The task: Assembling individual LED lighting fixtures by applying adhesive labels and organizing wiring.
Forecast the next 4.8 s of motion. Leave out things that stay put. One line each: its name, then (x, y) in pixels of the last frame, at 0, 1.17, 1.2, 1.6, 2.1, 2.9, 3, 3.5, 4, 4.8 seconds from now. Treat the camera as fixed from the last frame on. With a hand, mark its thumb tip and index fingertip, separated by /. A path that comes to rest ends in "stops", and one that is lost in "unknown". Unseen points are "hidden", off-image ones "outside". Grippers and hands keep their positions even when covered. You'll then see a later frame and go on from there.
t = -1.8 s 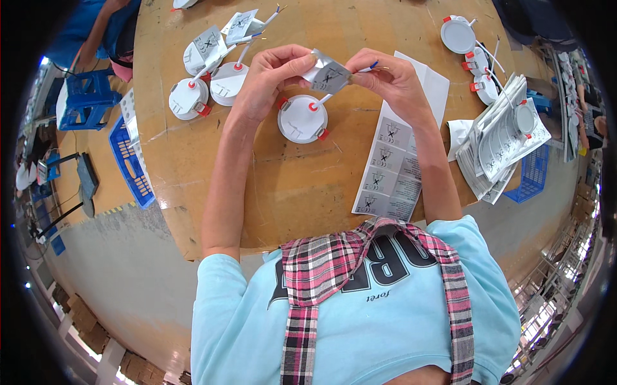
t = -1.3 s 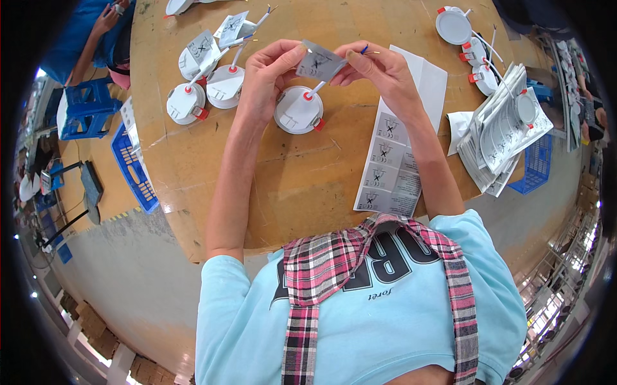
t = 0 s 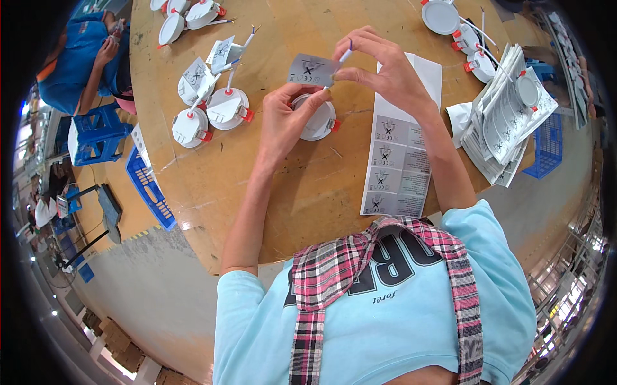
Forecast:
white round LED downlight with cable: (314, 116) (317, 121) (317, 121) (318, 119) (318, 119) (318, 120) (317, 121) (317, 123) (317, 126) (320, 128)
silver adhesive label: (313, 70) (337, 76) (338, 82) (328, 69) (330, 65) (329, 63) (329, 64) (329, 69) (333, 74) (334, 74)
left hand: (324, 95)/(324, 88) (323, 90)/(323, 88) (323, 90)/(323, 87) (321, 85)/(325, 84) (324, 84)/(327, 83) (326, 85)/(328, 83) (325, 83)/(327, 84) (325, 83)/(328, 91) (324, 84)/(328, 92) (331, 90)/(333, 99)
right hand: (339, 73)/(341, 59) (346, 80)/(344, 81) (350, 84)/(346, 86) (339, 77)/(343, 77) (338, 74)/(343, 71) (339, 73)/(344, 67) (339, 73)/(344, 67) (339, 71)/(346, 68) (349, 50)/(357, 43) (342, 63)/(342, 65)

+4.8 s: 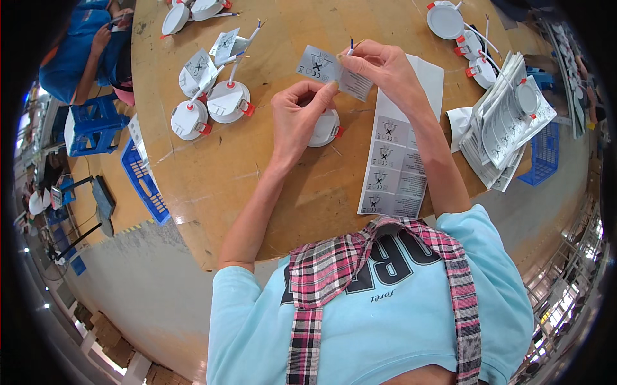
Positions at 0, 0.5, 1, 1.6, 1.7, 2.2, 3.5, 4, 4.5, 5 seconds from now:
white round LED downlight with cable: (320, 126) (327, 135) (329, 133) (329, 132) (329, 132) (331, 128) (332, 131) (332, 132) (327, 130) (325, 132)
silver adhesive label: (336, 72) (335, 93) (330, 92) (332, 78) (329, 76) (330, 73) (328, 73) (329, 75) (324, 76) (322, 77)
left hand: (333, 88)/(334, 97) (329, 70)/(343, 61) (333, 75)/(346, 69) (318, 69)/(319, 65) (316, 68)/(318, 64) (312, 67)/(319, 62) (305, 66)/(323, 63) (318, 67)/(323, 66) (311, 67)/(317, 66) (302, 62)/(313, 64)
right hand: (345, 62)/(345, 64) (346, 81)/(346, 75) (351, 87)/(352, 79) (349, 78)/(356, 72) (348, 76)/(356, 71) (347, 68)/(352, 68) (343, 68)/(350, 68) (342, 68)/(349, 69) (339, 68)/(346, 69) (338, 71)/(344, 73)

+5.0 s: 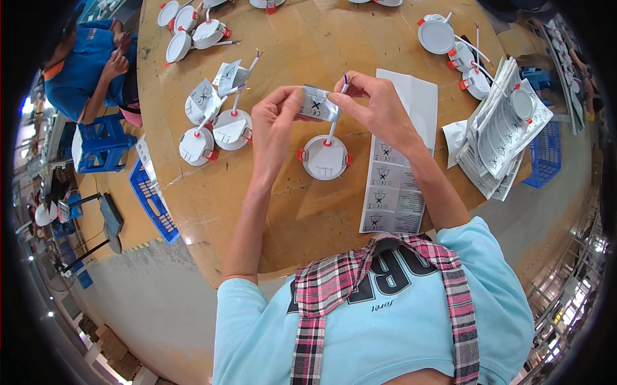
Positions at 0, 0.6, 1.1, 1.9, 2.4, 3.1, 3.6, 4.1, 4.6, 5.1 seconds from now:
white round LED downlight with cable: (325, 157) (329, 158) (332, 147) (346, 147) (349, 140) (343, 140) (350, 141) (327, 145) (325, 152) (322, 150)
silver adhesive label: (319, 104) (320, 106) (322, 103) (327, 105) (328, 103) (324, 104) (326, 112) (309, 102) (324, 83) (323, 83)
left hand: (300, 91)/(311, 91) (305, 93)/(306, 93) (307, 92)/(307, 93) (308, 94)/(310, 99) (310, 93)/(313, 103) (302, 94)/(306, 99) (299, 93)/(296, 88) (308, 95)/(312, 97) (335, 118)/(335, 117) (334, 119)/(334, 118)
right hand: (334, 97)/(340, 98) (333, 99)/(337, 99) (334, 90)/(335, 90) (342, 82)/(338, 83) (337, 86)/(341, 94) (337, 84)/(342, 94) (339, 87)/(345, 102) (329, 98)/(328, 106) (347, 79)/(344, 91) (349, 80)/(349, 90)

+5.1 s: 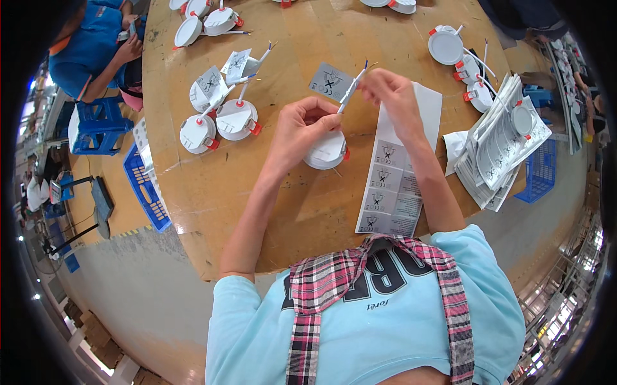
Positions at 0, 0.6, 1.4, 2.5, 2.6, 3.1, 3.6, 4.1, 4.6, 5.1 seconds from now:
white round LED downlight with cable: (325, 148) (324, 152) (330, 158) (316, 164) (315, 163) (325, 150) (335, 170) (333, 174) (326, 180) (324, 178)
silver adhesive label: (332, 82) (323, 99) (321, 109) (328, 96) (327, 94) (331, 96) (319, 129) (314, 151) (315, 155) (318, 154)
left hand: (339, 119)/(338, 118) (334, 108)/(331, 106) (307, 94)/(319, 100) (332, 116)/(334, 120) (332, 115)/(333, 120) (329, 108)/(329, 104) (306, 113)/(310, 121) (300, 145)/(306, 150) (316, 152)/(320, 159) (322, 153)/(325, 159)
right hand: (358, 82)/(356, 91) (338, 102)/(335, 112) (339, 100)/(341, 110) (344, 101)/(341, 93) (345, 102)/(342, 94) (346, 96)/(342, 100) (335, 117)/(332, 116) (349, 106)/(345, 99) (337, 158)/(336, 153) (343, 155)/(341, 153)

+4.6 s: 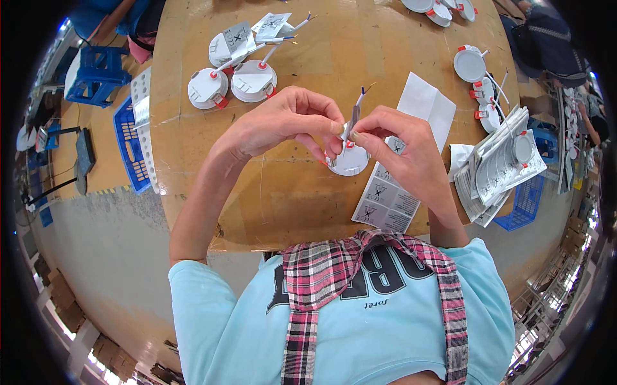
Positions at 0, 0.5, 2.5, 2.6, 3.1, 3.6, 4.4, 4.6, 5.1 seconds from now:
white round LED downlight with cable: (348, 157) (345, 155) (345, 132) (338, 129) (343, 135) (327, 137) (251, 35) stops
silver adhesive label: (350, 127) (353, 126) (350, 72) (350, 71) (360, 66) (371, 84) (303, 14) stops
white round LED downlight with cable: (469, 65) (469, 65) (469, 65) (469, 65) (469, 65) (469, 65) (464, 50) (455, 52) (334, 110)
left hand: (341, 127)/(341, 136) (348, 129)/(346, 137) (336, 71)/(338, 72) (337, 72)/(341, 74) (361, 105)/(357, 109) (349, 105)/(353, 119) (314, 89)/(311, 56) (364, 86)/(362, 61) (332, 97)/(330, 80)
right hand: (359, 139)/(358, 134) (366, 137)/(363, 135) (367, 69)/(363, 82) (369, 68)/(364, 83) (379, 64)/(370, 74) (387, 67)/(368, 71) (447, 49)/(471, 39) (442, 46)/(454, 39) (412, 88)/(420, 67)

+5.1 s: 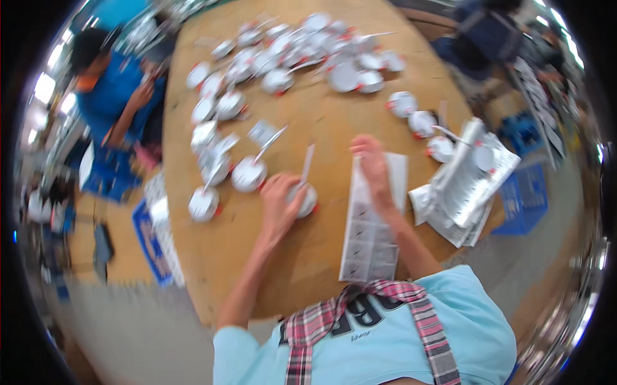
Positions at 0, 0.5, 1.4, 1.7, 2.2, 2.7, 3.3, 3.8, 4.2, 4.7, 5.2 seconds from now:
white round LED downlight with cable: (301, 199) (285, 189) stops
left hand: (302, 188)/(298, 176) (281, 187)/(275, 169) (340, 208)/(343, 193) (342, 188)/(340, 176) (347, 220)/(337, 200) (347, 226)/(334, 199) (359, 201)/(351, 195) (352, 198)/(348, 201) (352, 204)/(346, 201) (351, 204)/(344, 193) (350, 203)/(345, 194)
right hand: (355, 163)/(358, 141) (360, 160)/(357, 152) (374, 162)/(374, 152) (370, 162)/(365, 152) (375, 168)/(372, 161) (358, 223)/(355, 206) (364, 223)/(365, 199) (362, 222)/(363, 207) (359, 225)/(362, 216) (359, 222)/(366, 216) (362, 225)/(362, 214)

